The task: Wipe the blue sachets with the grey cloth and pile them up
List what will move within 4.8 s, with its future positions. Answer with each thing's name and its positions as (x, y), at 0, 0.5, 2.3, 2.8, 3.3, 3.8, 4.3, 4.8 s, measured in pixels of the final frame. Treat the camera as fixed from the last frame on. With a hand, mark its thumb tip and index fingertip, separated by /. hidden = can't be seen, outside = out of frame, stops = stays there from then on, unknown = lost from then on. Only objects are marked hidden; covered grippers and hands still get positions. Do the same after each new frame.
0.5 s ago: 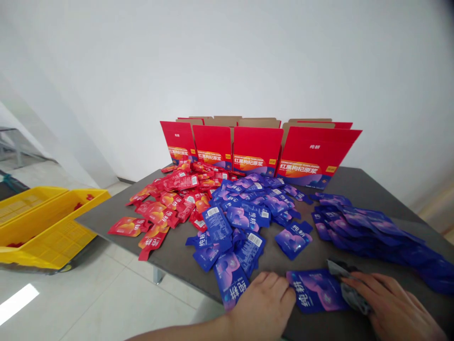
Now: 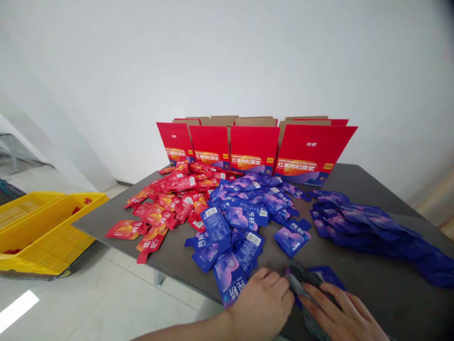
grey cloth: (347, 290) (344, 291) hidden (347, 277) (329, 284) (370, 288) (349, 300) (353, 302)
blue sachet: (321, 281) (312, 287) hidden hidden hidden hidden hidden hidden
blue sachet: (292, 238) (292, 238) (292, 238) (311, 277) (321, 259) (330, 263) (324, 263) (333, 263)
left hand: (293, 305)/(286, 303) (292, 305)/(285, 305) (315, 219)/(320, 213) (305, 269)/(312, 258) (320, 313)/(306, 285) (305, 295)/(309, 280) (300, 285)/(302, 271) (324, 283)/(314, 262)

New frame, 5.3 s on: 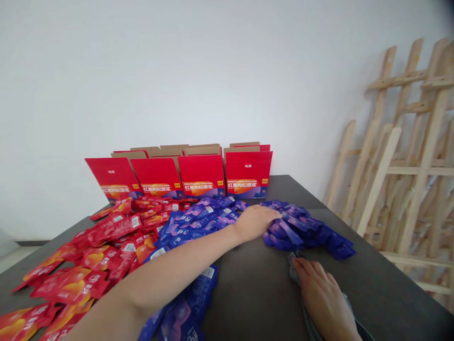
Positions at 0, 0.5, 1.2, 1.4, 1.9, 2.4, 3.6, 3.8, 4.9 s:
grey cloth: (298, 279) (298, 277) (299, 283) (299, 281) (298, 280) (266, 298) (303, 276) (260, 293) (281, 299)
blue sachet: (279, 222) (296, 215) hidden hidden hidden hidden hidden hidden hidden
blue sachet: hidden hidden outside outside (266, 272) (273, 276) (258, 269) (261, 268) (261, 285)
left hand: (273, 222)/(281, 222) (299, 221)/(300, 215) outside/(228, 326) outside/(270, 339) (259, 291)/(266, 274) (254, 304)/(253, 291) (257, 276)/(256, 280) (257, 291)/(259, 288) (245, 310)/(253, 302)
right hand: (310, 278)/(293, 262) (314, 281)/(295, 262) (309, 282)/(295, 263) (310, 282)/(296, 263) (310, 281)/(294, 263) (281, 291)/(259, 277) (310, 280)/(292, 256) (274, 290)/(251, 274) (298, 300)/(271, 287)

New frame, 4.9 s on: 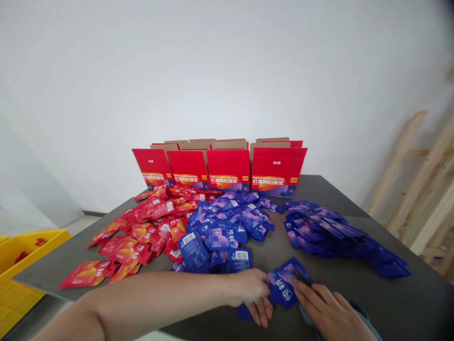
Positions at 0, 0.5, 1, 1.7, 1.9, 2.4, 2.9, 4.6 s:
grey cloth: (306, 301) (323, 294) (324, 292) (326, 297) (326, 296) (338, 301) (311, 299) hidden
blue sachet: (288, 282) (302, 247) (319, 214) hidden hidden hidden hidden hidden
blue sachet: (240, 262) (240, 262) (240, 262) (239, 300) (268, 307) (280, 292) (282, 298) (284, 293)
left hand: (268, 303)/(276, 297) (295, 248)/(297, 246) (329, 206)/(321, 207) (233, 294)/(256, 295) (265, 312)/(277, 294) (258, 306)/(264, 268) outside/(258, 331) (268, 318)/(271, 292)
right hand: (328, 307)/(296, 288) (344, 294)/(319, 274) (345, 295)/(318, 273) (338, 299)/(320, 275) (339, 298)/(320, 275) (350, 306)/(324, 273) (321, 297)/(295, 280) unknown

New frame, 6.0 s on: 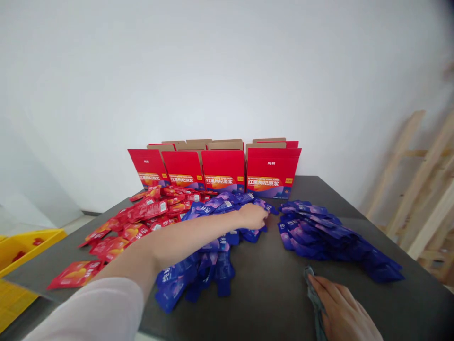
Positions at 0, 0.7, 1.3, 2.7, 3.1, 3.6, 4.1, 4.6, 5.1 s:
grey cloth: (314, 297) (319, 303) (320, 302) (311, 287) (317, 286) (286, 291) (286, 295) (305, 281) (302, 285)
blue sachet: (254, 230) (266, 292) (286, 286) (287, 291) (289, 279) (277, 290) (277, 289) (270, 262) (309, 210)
left hand: (268, 228)/(268, 220) (261, 280)/(282, 284) (277, 309)/(261, 280) (270, 314)/(270, 290) (269, 292)/(272, 282) (270, 312)/(284, 301) (268, 311)/(282, 293) (254, 267)/(271, 260) (294, 211)/(308, 208)
right hand: (333, 304)/(310, 277) (331, 303)/(311, 278) (331, 303)/(314, 279) (327, 294)/(309, 275) (322, 292)/(309, 266) (297, 302)/(277, 278) (301, 304)/(280, 280) (310, 287)/(300, 266) (301, 287)/(294, 267)

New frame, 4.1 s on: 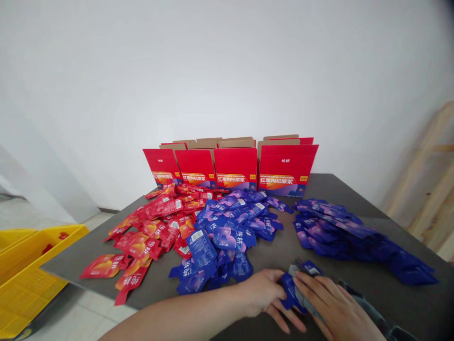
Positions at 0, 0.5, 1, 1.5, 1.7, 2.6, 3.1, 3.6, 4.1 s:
grey cloth: (305, 294) (325, 281) (321, 284) (314, 281) (313, 280) (348, 284) (324, 293) (324, 279) (305, 278)
blue sachet: (297, 287) (289, 260) (326, 208) (314, 205) hidden hidden hidden hidden hidden
blue sachet: hidden hidden hidden hidden hidden (291, 284) (298, 296) (304, 295) (295, 297)
left hand: (288, 309)/(301, 292) (273, 264)/(289, 259) (311, 210)/(325, 207) (300, 211)/(308, 206) (277, 202)/(273, 196) (282, 304)/(288, 263) (285, 337)/(284, 315) (283, 338)/(283, 320) (279, 338)/(282, 322)
right hand: (321, 304)/(299, 279) (330, 286)/(318, 265) (321, 287)/(312, 267) (320, 285)/(311, 272) (320, 285)/(311, 271) (352, 295)/(343, 266) (345, 313)/(319, 276) (343, 297)/(317, 280) (312, 286)/(290, 276)

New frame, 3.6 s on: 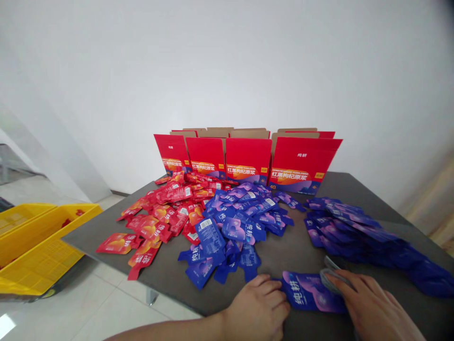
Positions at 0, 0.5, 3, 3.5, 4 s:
grey cloth: (333, 278) (313, 275) hidden hidden (345, 291)
blue sachet: (312, 292) (302, 292) (336, 208) hidden hidden
blue sachet: hidden hidden hidden (308, 285) (315, 305)
left hand: (288, 328)/(288, 312) (283, 328)/(286, 313) (313, 212)/(325, 215) (304, 278)/(308, 276) outside/(292, 328)
right hand: (352, 298)/(325, 279) (321, 284)/(298, 272) unknown

